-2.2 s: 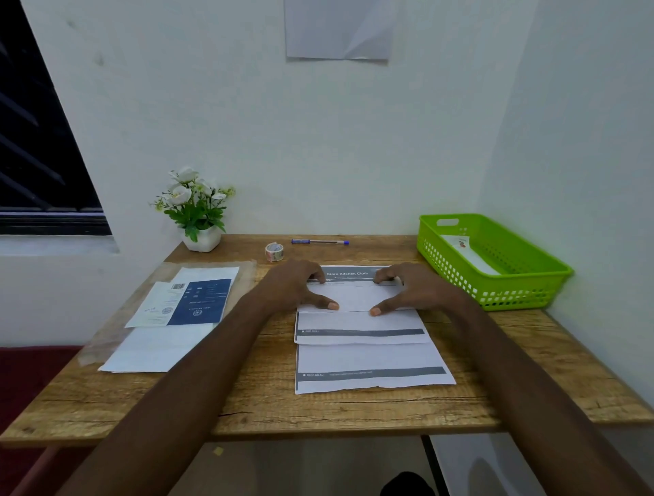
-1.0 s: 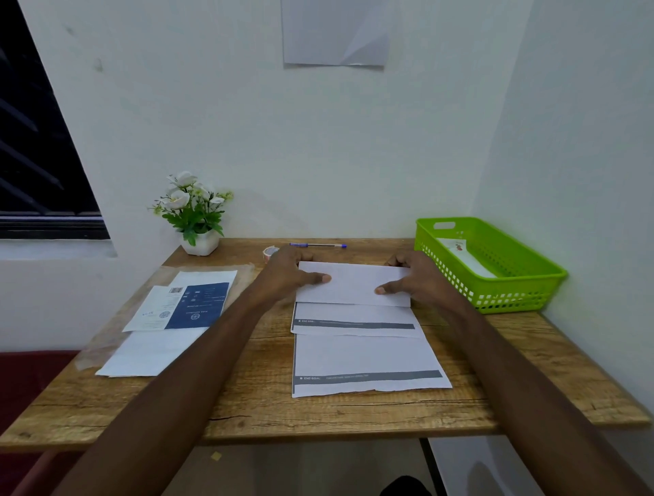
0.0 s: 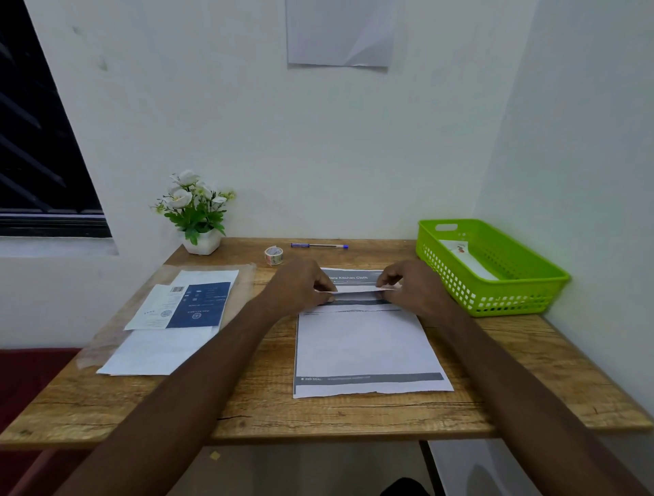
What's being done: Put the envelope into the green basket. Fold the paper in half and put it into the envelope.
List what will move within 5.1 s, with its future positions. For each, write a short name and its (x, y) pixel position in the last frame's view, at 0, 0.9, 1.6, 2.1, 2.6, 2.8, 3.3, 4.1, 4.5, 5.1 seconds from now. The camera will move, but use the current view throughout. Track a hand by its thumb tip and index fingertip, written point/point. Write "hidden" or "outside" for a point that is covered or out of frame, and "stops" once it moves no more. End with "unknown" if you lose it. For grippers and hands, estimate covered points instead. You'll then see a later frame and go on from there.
folded white printed paper: (356, 298) (351, 299) (348, 297) (346, 298) (337, 297) (330, 300) (359, 302) stops
long white envelope: (159, 347) (159, 347) (159, 347) (159, 347) (159, 347) (159, 347) (159, 347) (183, 344) (190, 340) (178, 350)
left hand: (332, 296)/(336, 289) (338, 297)/(340, 291) (334, 298)/(326, 285) (329, 305)/(308, 278) (309, 287)/(306, 277) (309, 272)/(299, 275) (234, 321)/(235, 302) (161, 375)/(172, 352) (162, 376)/(167, 364) (137, 384)/(133, 373)
right hand: (380, 297)/(380, 290) (345, 314)/(347, 282) (349, 307)/(363, 279) (360, 302)/(386, 276) (358, 294)/(378, 284) (346, 290)/(359, 281) (253, 342)/(265, 312) (186, 376)/(183, 352) (184, 376)/(185, 355) (173, 373)/(184, 356)

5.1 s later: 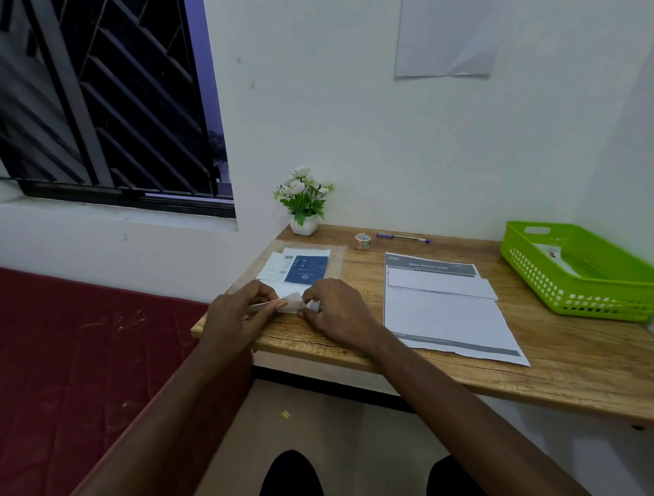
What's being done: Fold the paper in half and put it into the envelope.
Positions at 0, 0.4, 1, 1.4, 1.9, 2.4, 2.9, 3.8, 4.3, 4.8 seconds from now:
long white envelope: (289, 302) (281, 304) (251, 280) (245, 260) (332, 260) (402, 234) (409, 244) (397, 249) (411, 262) (407, 271)
left hand: (281, 305)/(276, 300) (276, 313)/(272, 308) (235, 268)/(225, 277) (192, 230)/(189, 233) (281, 248)/(276, 242) (366, 236)/(360, 228) (348, 231)/(357, 229) (347, 256)/(353, 244) (378, 290)/(387, 275) (366, 292)/(383, 271)
right hand: (295, 310)/(300, 301) (297, 310)/(300, 302) (293, 308)/(295, 300) (312, 282)/(311, 273) (395, 259)/(393, 249) (472, 240)/(470, 234) (470, 250)/(471, 245) (463, 249)/(461, 238) (467, 245)/(473, 228) (467, 249)/(472, 237)

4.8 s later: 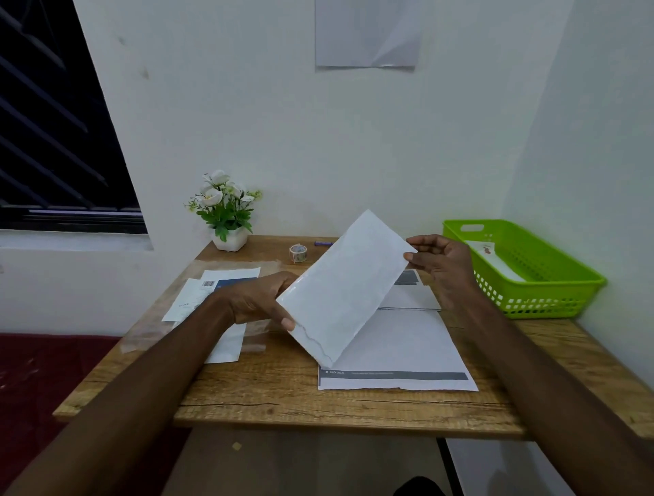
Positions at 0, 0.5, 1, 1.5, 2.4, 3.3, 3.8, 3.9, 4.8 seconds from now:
long white envelope: (346, 286) (342, 271) (325, 247) (337, 278) (324, 277) (330, 295) (333, 297) (334, 295) (328, 287)
left hand: (294, 327)/(316, 295) (317, 280)/(318, 275) (310, 258)/(305, 263) (296, 248)/(286, 243) (333, 310)/(333, 238) (338, 329)/(332, 256) (339, 329)/(336, 264) (339, 328)/(336, 264) (333, 318)/(324, 255)
right hand: (405, 258)/(410, 244) (396, 245)/(400, 237) (360, 285)/(361, 270) (386, 271)/(373, 257) (382, 282)/(373, 252) (377, 291)/(371, 268) (381, 292)/(381, 280) (381, 290)/(381, 276) (395, 258)/(381, 261)

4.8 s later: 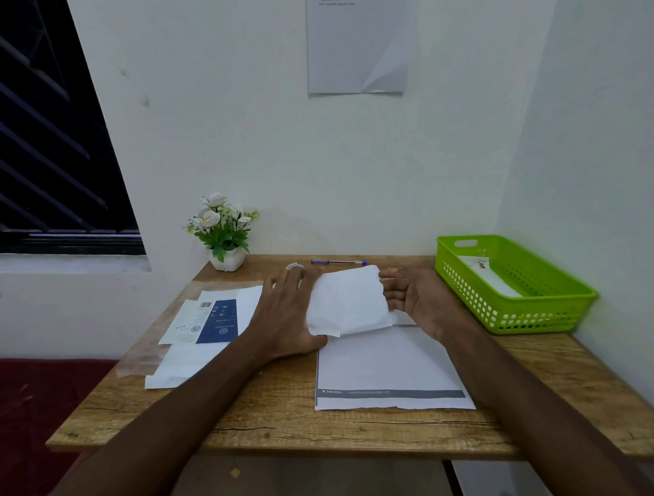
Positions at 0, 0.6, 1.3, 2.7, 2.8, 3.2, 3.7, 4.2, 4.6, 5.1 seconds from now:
folded white printed paper: (401, 319) (401, 319) (401, 319) (385, 303) (383, 301) (391, 271) (383, 273) (377, 291) (369, 304) (361, 286)
long white envelope: (324, 306) (329, 308) (315, 294) (295, 298) (291, 296) (281, 286) (280, 285) (293, 297) (300, 302) (289, 293)
left hand: (330, 337)/(320, 274) (335, 344)/(335, 272) (317, 321)/(312, 265) (295, 325)/(292, 274) (293, 321)/(288, 272) (287, 314)/(276, 266) (286, 313)/(274, 265) (298, 325)/(297, 271) (303, 328)/(302, 274) (295, 318)/(289, 267)
right hand: (390, 276)/(376, 279) (373, 276)/(349, 283) (396, 253)/(382, 272) (410, 316)/(415, 302) (408, 307)/(413, 297) (417, 280)/(416, 263) (409, 282)/(405, 261) (398, 289)/(394, 273) (375, 297)/(374, 284) (385, 289)/(388, 288)

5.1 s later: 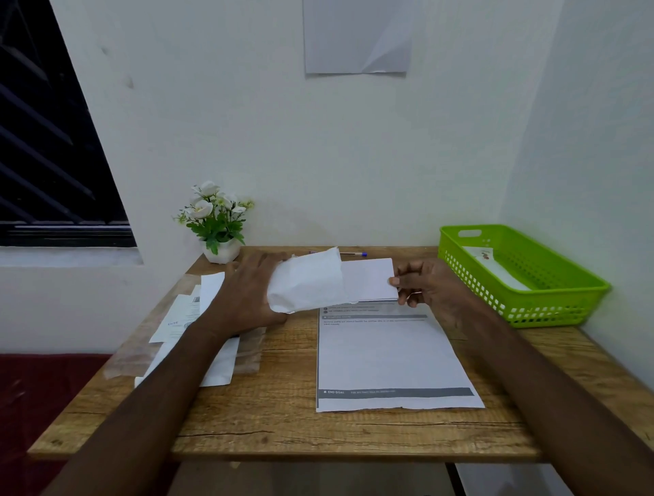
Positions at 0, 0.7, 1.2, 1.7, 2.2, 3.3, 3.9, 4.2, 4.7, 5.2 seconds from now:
long white envelope: (286, 287) (305, 299) (301, 294) (316, 300) (317, 306) (318, 302) (318, 302) (318, 302) (318, 304) (326, 311)
left hand: (293, 313)/(286, 260) (312, 326)/(309, 265) (310, 324)/(305, 263) (325, 331)/(322, 267) (328, 335)/(327, 271) (330, 337)/(324, 269) (332, 333)/(322, 267) (331, 333)/(320, 266) (330, 336)/(320, 266) (348, 343)/(336, 271)
right hand: (388, 283)/(390, 281) (377, 291)/(376, 287) (376, 288)/(374, 288) (377, 301)/(380, 295) (373, 306)/(380, 291) (375, 281)/(371, 267) (378, 288)/(374, 279) (372, 308)/(368, 281) (376, 296)/(375, 283) (381, 301)/(378, 287)

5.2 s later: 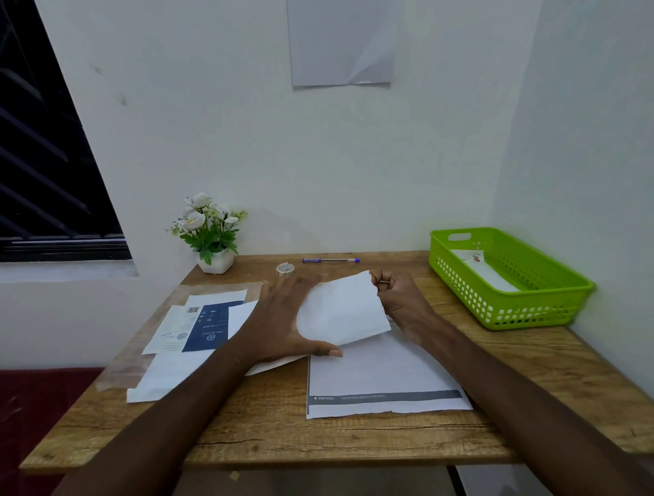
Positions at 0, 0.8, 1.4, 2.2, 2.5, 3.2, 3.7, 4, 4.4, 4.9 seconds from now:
long white envelope: (317, 318) (326, 330) (319, 343) (319, 340) (314, 337) (363, 350) (370, 354) stops
left hand: (338, 349)/(326, 278) (360, 280)/(365, 278) (357, 294)/(358, 296) (354, 297)/(346, 298) (336, 289)/(339, 288) (339, 291)/(345, 279) (337, 304)/(336, 286) (330, 315)/(351, 295) (332, 310)/(344, 296) (324, 311)/(330, 299)
right hand: (371, 307)/(368, 293) (368, 293)/(370, 280) (379, 295)/(373, 291) (375, 303)/(368, 288) (367, 293)/(370, 295) (384, 293)/(386, 285) (391, 302)/(371, 295) (395, 304)/(365, 291) (361, 307)/(363, 307) (368, 308)/(379, 309)

